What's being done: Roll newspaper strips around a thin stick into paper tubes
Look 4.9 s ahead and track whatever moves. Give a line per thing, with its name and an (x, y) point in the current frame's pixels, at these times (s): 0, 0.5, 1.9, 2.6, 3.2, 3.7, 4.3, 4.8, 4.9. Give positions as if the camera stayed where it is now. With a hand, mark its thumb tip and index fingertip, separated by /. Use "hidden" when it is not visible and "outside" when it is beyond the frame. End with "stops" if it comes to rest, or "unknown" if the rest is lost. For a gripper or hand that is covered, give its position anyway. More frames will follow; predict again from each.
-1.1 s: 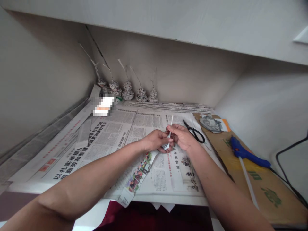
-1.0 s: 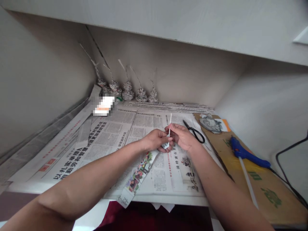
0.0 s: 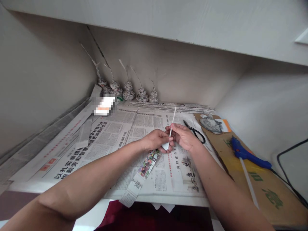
newspaper strip rolled into a thin tube: (151, 160) (152, 159) (154, 160) (153, 160) (154, 159) (156, 144) (160, 145) (158, 143) (158, 143)
left hand: (176, 138)/(173, 146) (176, 138)/(174, 145) (177, 141)/(175, 148) (179, 143)/(174, 150) (179, 141)/(174, 148) (165, 122)/(166, 127) (165, 123)/(167, 127) (163, 121)/(165, 125) (162, 121)/(164, 125)
right hand: (172, 125)/(169, 129) (171, 126)/(167, 128) (174, 123)/(171, 126) (173, 124)/(171, 126) (172, 125)/(170, 128) (163, 131)/(163, 129) (164, 130)/(163, 133) stops

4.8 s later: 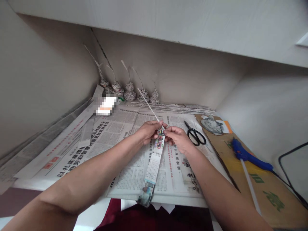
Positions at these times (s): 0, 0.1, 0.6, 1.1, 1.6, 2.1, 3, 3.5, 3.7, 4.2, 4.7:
newspaper strip rolled into a thin tube: (159, 144) (159, 144) (160, 144) (159, 143) (159, 143) (159, 144) (158, 149) (159, 153) (158, 153) (165, 145) (167, 146)
left hand: (164, 122)/(166, 126) (163, 121)/(165, 126) (164, 122)/(166, 126) (163, 122)/(165, 126) (162, 121)/(164, 125) (162, 122)/(165, 126) (169, 128)/(171, 134) (175, 134)/(174, 140) (176, 135)/(174, 142) (176, 135)/(174, 142) (177, 140)/(174, 145)
right hand: (163, 131)/(165, 133) (163, 131)/(165, 134) (164, 129)/(164, 132) (164, 130)/(164, 131) (163, 131)/(162, 131) (163, 131)/(163, 135) (209, 122)/(211, 122) unknown

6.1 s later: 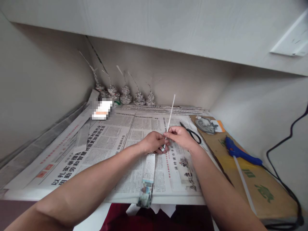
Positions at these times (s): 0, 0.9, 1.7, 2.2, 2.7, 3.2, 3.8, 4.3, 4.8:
right hand: (164, 134)/(168, 137) (169, 126)/(167, 130) stops

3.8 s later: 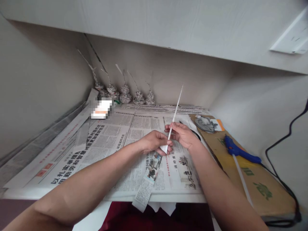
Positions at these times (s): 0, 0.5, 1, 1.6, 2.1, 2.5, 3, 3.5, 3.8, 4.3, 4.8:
newspaper strip rolled into a thin tube: (166, 148) (165, 148) (166, 149) (166, 149) (165, 149) (165, 152) (161, 153) (161, 155) stops
left hand: (175, 142)/(173, 146) (175, 143)/(173, 147) (175, 144)/(172, 148) (175, 143)/(174, 147) (176, 144)/(172, 148) (174, 147)/(173, 151) (167, 148)/(168, 152) (167, 151)/(169, 153) (167, 151)/(169, 153) (167, 152)/(169, 154) (167, 154)/(170, 155)

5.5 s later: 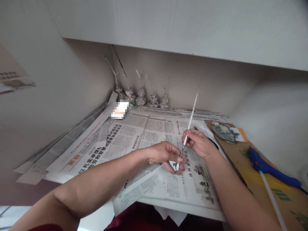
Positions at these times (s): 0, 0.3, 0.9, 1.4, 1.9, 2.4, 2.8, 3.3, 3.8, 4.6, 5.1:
newspaper strip rolled into a thin tube: (179, 162) (179, 161) (178, 161) (179, 160) (179, 158) (178, 157) (178, 156) (179, 153) (177, 150) (173, 145) (180, 145)
left hand: (184, 161)/(186, 163) (184, 161)/(187, 163) (184, 163)/(186, 165) (184, 164)/(186, 166) (183, 162)/(186, 164) (184, 162)/(184, 165) (185, 163)/(184, 165) (182, 158)/(185, 161) (182, 149)/(184, 151) (178, 140)/(181, 141) (184, 153)/(186, 156)
right hand: (187, 130)/(184, 136) (187, 130)/(184, 133) (188, 130)/(185, 134) (186, 131)/(185, 135) (185, 130)/(182, 135) (186, 127)/(184, 134) (182, 131)/(181, 140) (189, 126)/(186, 133) (184, 131)/(179, 133) (174, 164)/(167, 158) (183, 136)/(174, 136)

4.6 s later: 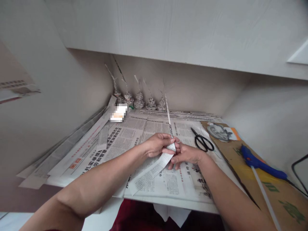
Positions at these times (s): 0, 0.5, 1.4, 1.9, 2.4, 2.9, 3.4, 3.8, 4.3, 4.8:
newspaper strip rolled into a thin tube: (171, 145) (177, 144) (179, 142) (182, 139) (182, 137) (183, 131) (188, 130) (188, 127) stops
left hand: (176, 140)/(178, 140) (182, 152)/(183, 154) (182, 155)/(183, 157) (181, 158)/(184, 158) (182, 158)/(184, 159) (182, 159)/(184, 159) (182, 160)/(184, 161) (182, 160)/(185, 162) (181, 161)/(185, 162) (182, 162)/(185, 163)
right hand: (172, 162)/(166, 157) (180, 136)/(172, 136) (181, 132)/(178, 136) (181, 133)/(178, 134) (182, 132)/(180, 134) (183, 133)/(179, 135) (183, 133)/(182, 135) (186, 131)/(183, 134) (184, 132)/(182, 135) (183, 133)/(181, 136)

